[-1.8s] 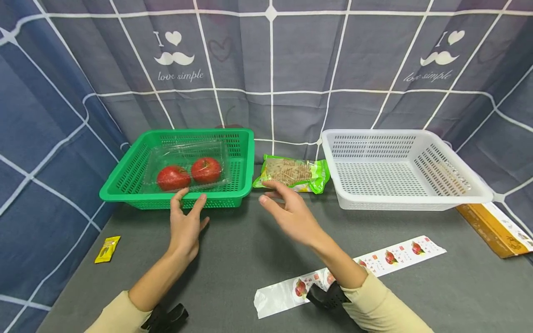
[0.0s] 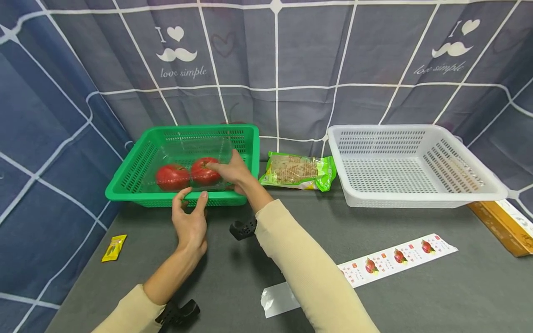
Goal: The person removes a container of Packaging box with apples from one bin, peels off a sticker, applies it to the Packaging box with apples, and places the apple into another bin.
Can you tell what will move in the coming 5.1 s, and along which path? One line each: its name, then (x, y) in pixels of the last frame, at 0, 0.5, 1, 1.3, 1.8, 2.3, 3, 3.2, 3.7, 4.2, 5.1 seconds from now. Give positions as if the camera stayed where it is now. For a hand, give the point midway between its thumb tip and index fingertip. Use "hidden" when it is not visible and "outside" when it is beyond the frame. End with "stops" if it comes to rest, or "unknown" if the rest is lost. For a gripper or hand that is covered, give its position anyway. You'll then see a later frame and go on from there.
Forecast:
clear plastic box of red apples: (188, 165) (190, 165) (192, 164) (191, 153) (214, 147) (258, 173) (305, 214) (308, 223) (310, 237) (306, 227) (304, 221)
right hand: (218, 156) (213, 163) (217, 159) (224, 148) (256, 145) (306, 172) (354, 216) (355, 224) (353, 225) (346, 219) (345, 214)

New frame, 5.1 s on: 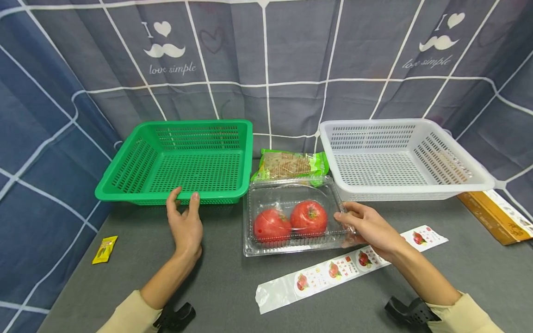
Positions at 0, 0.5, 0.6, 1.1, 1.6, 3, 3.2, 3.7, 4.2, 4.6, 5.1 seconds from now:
left hand: (182, 191) (179, 188) (181, 192) (197, 205) (248, 251) (280, 292) stops
right hand: (338, 209) (341, 207) (345, 209) (350, 226) (314, 270) (294, 290) (294, 289) (294, 293) (296, 294) (297, 293) (303, 292)

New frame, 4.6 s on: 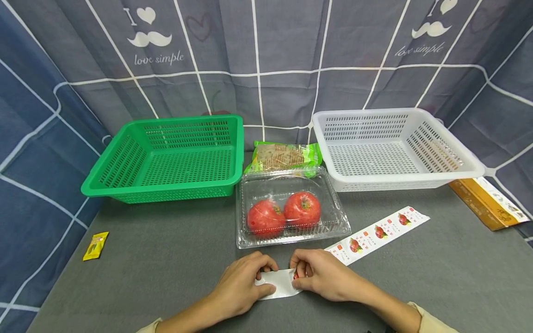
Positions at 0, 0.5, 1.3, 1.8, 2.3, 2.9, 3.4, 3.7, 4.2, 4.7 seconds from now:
apple label sticker: (297, 275) (298, 274) hidden hidden hidden (329, 267) (320, 233) (310, 213) (294, 201) (290, 201)
white sticker backing strip: (344, 253) (345, 252) (345, 253) (346, 253) (351, 249) (350, 263) (342, 261) stops
left hand: (275, 286) (275, 285) (275, 286) (275, 286) (274, 286) (275, 286) (272, 281) (265, 277) (241, 258) (241, 216)
right hand: (291, 284) (297, 283) (299, 279) (301, 289) (309, 289) (321, 275) (331, 227) (317, 203) (298, 191) (291, 190)

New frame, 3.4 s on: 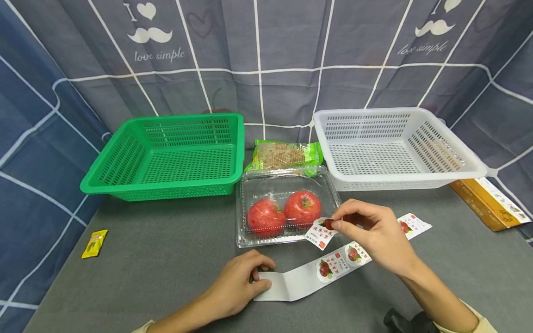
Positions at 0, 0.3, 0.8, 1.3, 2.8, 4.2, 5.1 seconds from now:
apple label sticker: (321, 233) (311, 213) (294, 201) (290, 200) stops
left hand: (272, 280) (265, 276) (240, 258) (241, 215) (246, 214) (247, 215) (249, 209)
right hand: (332, 226) (318, 202) (299, 190) (292, 189) (290, 203) (290, 195) (294, 203)

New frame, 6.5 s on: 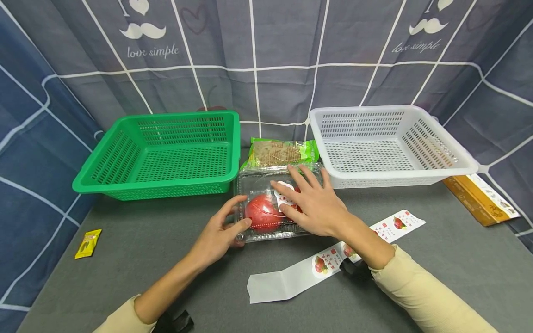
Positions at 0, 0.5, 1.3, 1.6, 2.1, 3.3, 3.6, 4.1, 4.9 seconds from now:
left hand: (247, 210) (247, 209) (247, 209) (248, 208) (247, 210) (247, 208) (247, 208) (239, 205) (241, 224)
right hand: (275, 194) (281, 193) (287, 203) (298, 209) (286, 188) (345, 168) (409, 160) (416, 160) (415, 163)

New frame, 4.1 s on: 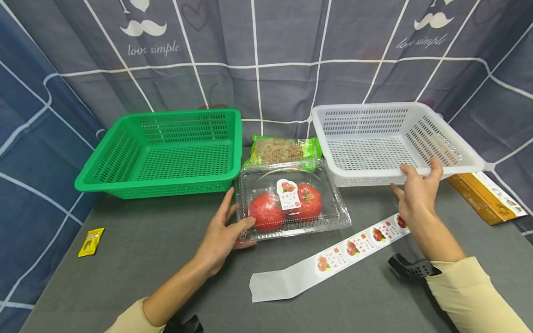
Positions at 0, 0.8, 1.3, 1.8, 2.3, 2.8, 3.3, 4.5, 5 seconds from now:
clear plastic box of red apples: (291, 199) (292, 204) (292, 214) (300, 215) (315, 189) (351, 144) (371, 120) (387, 140) (382, 141)
apple label sticker: (288, 194) (289, 200) (291, 208) (296, 210) (310, 183) (342, 136) (369, 114) (386, 134) (378, 136)
left hand: (241, 204) (242, 223) (239, 231) (241, 234) (252, 208) (289, 166) (328, 140) (362, 142) (362, 142)

